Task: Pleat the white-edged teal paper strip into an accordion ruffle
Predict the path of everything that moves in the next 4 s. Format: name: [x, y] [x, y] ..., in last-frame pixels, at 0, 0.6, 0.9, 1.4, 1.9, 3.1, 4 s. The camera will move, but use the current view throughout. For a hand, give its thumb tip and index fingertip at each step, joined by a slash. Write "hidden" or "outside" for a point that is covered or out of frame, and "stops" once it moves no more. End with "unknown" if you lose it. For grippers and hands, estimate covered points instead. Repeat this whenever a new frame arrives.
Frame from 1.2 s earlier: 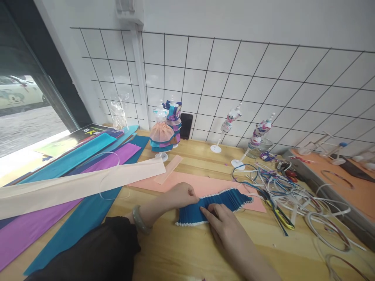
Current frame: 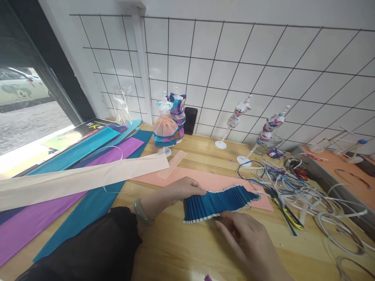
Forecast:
white-edged teal pleated paper strip: [217, 204] [227, 201] stops
left hand: [209, 192]/[202, 197] [220, 190]/[217, 198] [220, 191]/[217, 199] [223, 199]/[219, 197] [221, 201]/[217, 199] [220, 202]/[218, 193] [219, 204]/[215, 203]
right hand: [221, 224]/[219, 218] [237, 216]/[233, 206] [239, 214]/[234, 207] [239, 215]/[235, 209] [237, 216]/[233, 209] [229, 212]/[227, 207] [230, 216]/[229, 222]

